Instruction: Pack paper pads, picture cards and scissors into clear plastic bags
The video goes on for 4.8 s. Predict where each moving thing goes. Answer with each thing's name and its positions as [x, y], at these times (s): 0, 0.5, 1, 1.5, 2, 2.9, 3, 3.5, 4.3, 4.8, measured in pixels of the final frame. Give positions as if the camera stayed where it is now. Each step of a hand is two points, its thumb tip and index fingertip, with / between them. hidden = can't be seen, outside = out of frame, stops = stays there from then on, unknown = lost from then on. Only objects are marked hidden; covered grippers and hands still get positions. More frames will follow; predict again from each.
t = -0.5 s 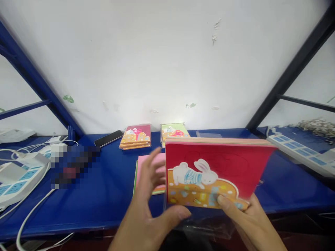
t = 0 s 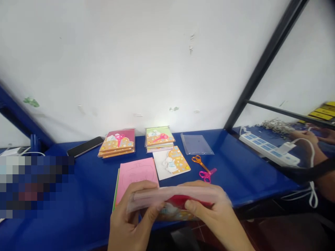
red paper pad with rabbit picture card: [177, 202] [182, 196] [177, 190] [179, 192] [178, 193] [180, 192] [177, 193] [178, 193] [181, 191] [187, 193]
clear plastic bag: [178, 200] [184, 195] [180, 189] [181, 191] [180, 191] [182, 192] [179, 192] [179, 193] [182, 189] [188, 193]
pink scissors: [207, 175] [207, 175] [213, 198] [210, 185] [208, 183] [186, 194] [188, 191] [198, 183] [183, 195] [188, 202]
left hand: [163, 194]/[156, 191] [171, 190]/[165, 187] [167, 185]/[162, 179] [166, 191]/[162, 179] [165, 192]/[163, 180] [165, 193]/[164, 179] [165, 192]/[164, 179] [167, 193]/[168, 185] [169, 193]/[169, 182] [173, 195]/[174, 190]
right hand: [184, 207]/[176, 194] [208, 189]/[203, 176] [217, 215]/[210, 204] [226, 185]/[223, 186] [216, 182]/[217, 179] [194, 189]/[193, 189] [199, 186]/[198, 187] [207, 174]/[205, 173] [195, 193]/[186, 188] [215, 198]/[216, 177]

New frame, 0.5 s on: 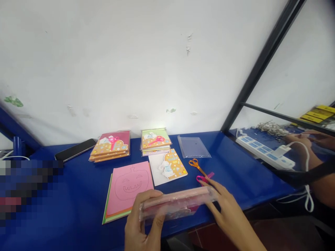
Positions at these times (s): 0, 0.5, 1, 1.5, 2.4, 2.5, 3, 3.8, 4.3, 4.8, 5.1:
red paper pad with rabbit picture card: [177, 204] [172, 197] [174, 199] [173, 200] [175, 199] [172, 200] [173, 200] [176, 198] [182, 201] [180, 202] [180, 202]
clear plastic bag: [179, 203] [175, 196] [176, 199] [175, 199] [177, 199] [174, 200] [174, 200] [177, 196] [184, 200] [181, 202] [181, 202]
pink scissors: [205, 178] [209, 204] [206, 195] [204, 191] [181, 204] [183, 201] [194, 192] [177, 205] [183, 211] [183, 211] [184, 209]
left hand: [165, 199]/[159, 196] [161, 193]/[156, 186] [160, 200]/[156, 186] [159, 201]/[157, 187] [159, 202]/[157, 187] [159, 201]/[158, 186] [161, 202]/[163, 192] [163, 202]/[163, 190] [167, 205]/[169, 199] [164, 197]/[162, 193] [162, 196]/[161, 193]
right hand: [205, 194]/[199, 180] [213, 222]/[206, 210] [223, 195]/[221, 196] [213, 190]/[214, 188] [190, 199]/[188, 199] [195, 196]/[193, 196] [203, 182]/[201, 181] [191, 202]/[181, 197] [211, 206]/[213, 184] [204, 200]/[205, 194] [206, 196]/[203, 203]

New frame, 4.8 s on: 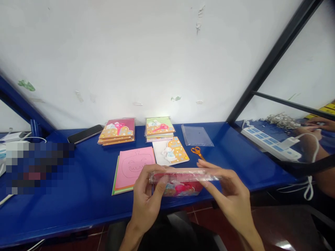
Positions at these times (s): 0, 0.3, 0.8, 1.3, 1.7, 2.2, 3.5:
red paper pad with rabbit picture card: [181, 181] [180, 182] [180, 180] [180, 179] [165, 139] [161, 125] [161, 125]
clear plastic bag: [182, 181] [181, 182] [180, 180] [180, 179] [165, 139] [161, 124] [161, 124]
pink scissors: [183, 188] [184, 187] [183, 185] [181, 184] [166, 143] [161, 124] [161, 124]
left hand: [166, 175]/[164, 171] [164, 175]/[163, 172] [161, 176]/[165, 181] [161, 171]/[156, 163] [154, 119]/[151, 119] [152, 118]/[152, 116] [113, 156]/[120, 156]
right hand: [204, 181]/[205, 175] [206, 178]/[202, 182] [207, 181]/[201, 178] [205, 175]/[200, 174] [183, 116]/[179, 119] [174, 118]/[173, 120] [155, 182]/[160, 185]

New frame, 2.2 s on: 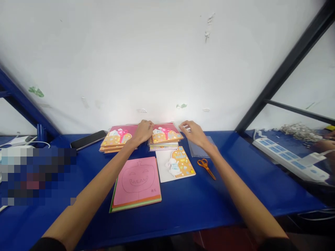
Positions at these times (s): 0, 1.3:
left hand: [156, 126]/[156, 124] [114, 169]/[121, 167]
right hand: [180, 127]/[179, 129] [157, 199]/[163, 202]

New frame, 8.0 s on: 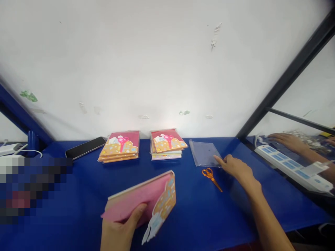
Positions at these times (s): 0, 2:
clear plastic bag: [206, 153] [203, 201]
left hand: [147, 199]/[140, 199] [140, 203]/[140, 195]
right hand: [215, 157]/[223, 164] [207, 209]/[201, 198]

